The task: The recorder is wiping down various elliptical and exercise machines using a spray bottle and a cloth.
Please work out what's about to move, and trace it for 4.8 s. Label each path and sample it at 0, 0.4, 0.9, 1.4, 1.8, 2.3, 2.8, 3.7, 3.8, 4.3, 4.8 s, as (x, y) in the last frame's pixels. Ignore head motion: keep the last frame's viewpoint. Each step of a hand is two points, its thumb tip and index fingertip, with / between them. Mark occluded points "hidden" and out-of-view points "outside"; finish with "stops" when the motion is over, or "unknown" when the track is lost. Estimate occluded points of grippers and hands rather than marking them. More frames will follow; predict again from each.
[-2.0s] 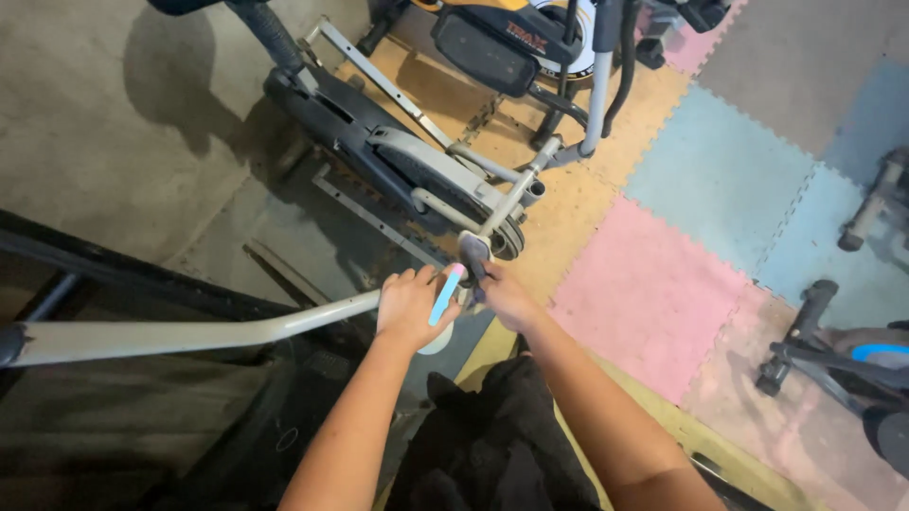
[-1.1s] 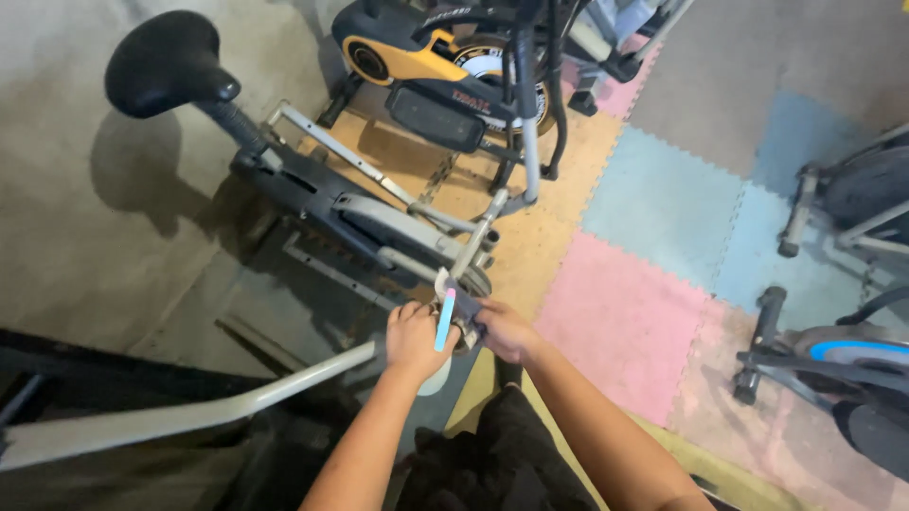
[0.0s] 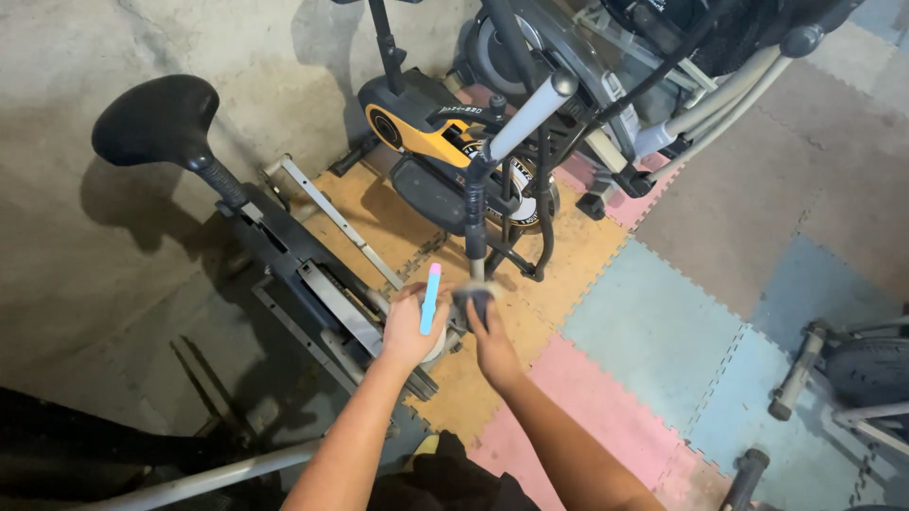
white spray bottle with blue and pink trigger: (430, 315) (434, 325) (405, 344) (391, 341) (422, 296) (463, 252) (456, 226) (461, 241) (456, 246) (446, 261) (435, 311)
blue-grey cloth with white edge: (476, 301) (504, 261) (489, 310) (471, 228) (475, 294) (544, 162) (492, 120) (566, 78) (601, 92) (553, 193) (520, 299)
grey elliptical handlebar with black foam grip: (476, 196) (476, 196) (476, 196) (476, 196) (476, 196) (467, 170) (479, 153) (506, 176) (523, 184) (590, 192) (632, 317)
left hand: (444, 301)/(449, 287) (450, 313)/(454, 298) (419, 334)/(429, 321) (408, 328)/(416, 326) (435, 287)/(402, 241) (482, 235)/(490, 214) (492, 213)/(501, 172) (487, 231)/(497, 211) (481, 234)/(490, 217) (465, 248)/(472, 231) (456, 297)/(460, 274)
right hand: (484, 337)/(466, 303) (523, 284)/(518, 254) (487, 341)/(489, 310) (479, 288)/(473, 233) (495, 333)/(469, 299) (551, 187)/(557, 138) (506, 165)/(498, 130) (531, 138)/(543, 95) (548, 148)/(560, 126) (546, 215)/(553, 193) (526, 313)/(517, 292)

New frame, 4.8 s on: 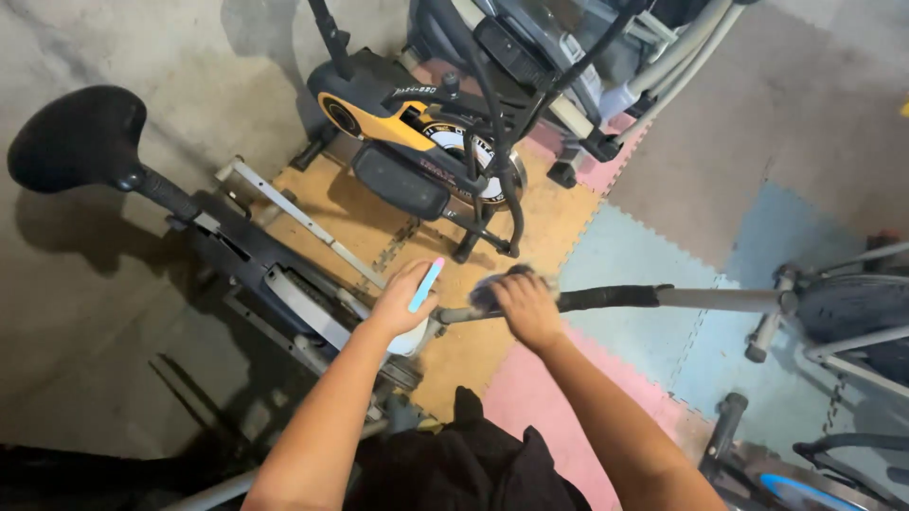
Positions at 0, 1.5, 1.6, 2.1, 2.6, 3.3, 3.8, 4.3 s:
white spray bottle with blue and pink trigger: (415, 312) (343, 393) (335, 393) (324, 409) (321, 414) (272, 418) (259, 408) (248, 413)
blue-grey cloth with white edge: (500, 290) (407, 297) (426, 318) (390, 384) (402, 364) (329, 363) (289, 321) (280, 313)
grey elliptical handlebar with black foam grip: (611, 297) (622, 325) stops
left hand: (435, 296)/(436, 273) (362, 379)/(339, 356) (353, 377)/(338, 359) (341, 406)/(329, 365) (337, 406)/(326, 369) (282, 402)/(266, 379) (280, 397)/(252, 371) (270, 403)/(238, 377)
right hand: (507, 303)/(497, 283) (417, 313)/(416, 290) (420, 346)/(415, 323) (401, 399)/(403, 391) (401, 386)/(398, 372) (357, 385)/(326, 368) (314, 327)/(287, 312) (299, 318)/(280, 316)

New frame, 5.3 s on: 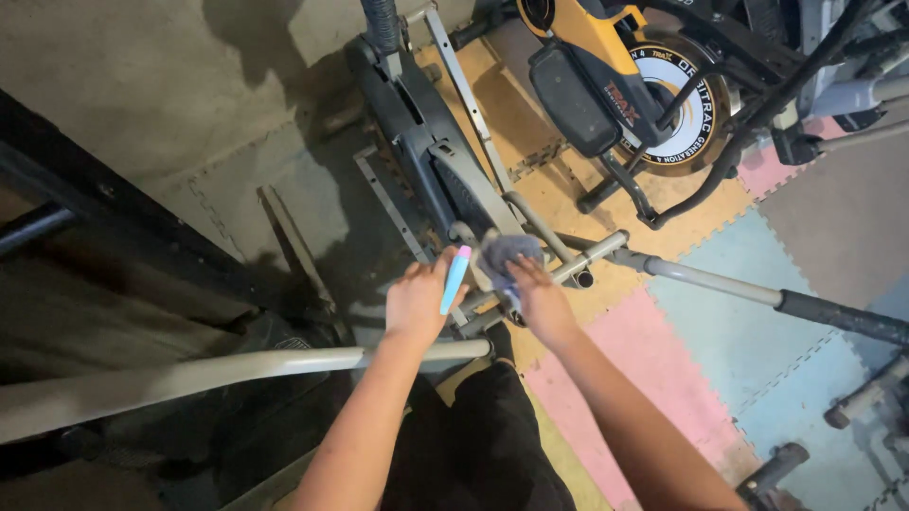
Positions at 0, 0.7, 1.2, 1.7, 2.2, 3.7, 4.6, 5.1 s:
white spray bottle with blue and pink trigger: (452, 287) (438, 286) (435, 274) (437, 281) (462, 269) (469, 292) (484, 281) (498, 282)
blue-grey cloth with white edge: (508, 260) (464, 234) (468, 225) (446, 231) (495, 271) (496, 213) (529, 231) (539, 263)
left hand: (465, 291)/(450, 250) (449, 285)/(425, 263) (450, 272)/(422, 237) (451, 280)/(426, 247) (477, 275)/(463, 235) (493, 295)/(490, 274) (507, 285)/(512, 261) (516, 287)/(524, 259)
right hand: (522, 289)/(510, 268) (476, 271)/(452, 250) (447, 255)/(447, 249) (463, 268)/(459, 258) (508, 295)/(496, 286) (508, 239)/(493, 217) (536, 266)/(526, 244) (542, 308)/(528, 286)

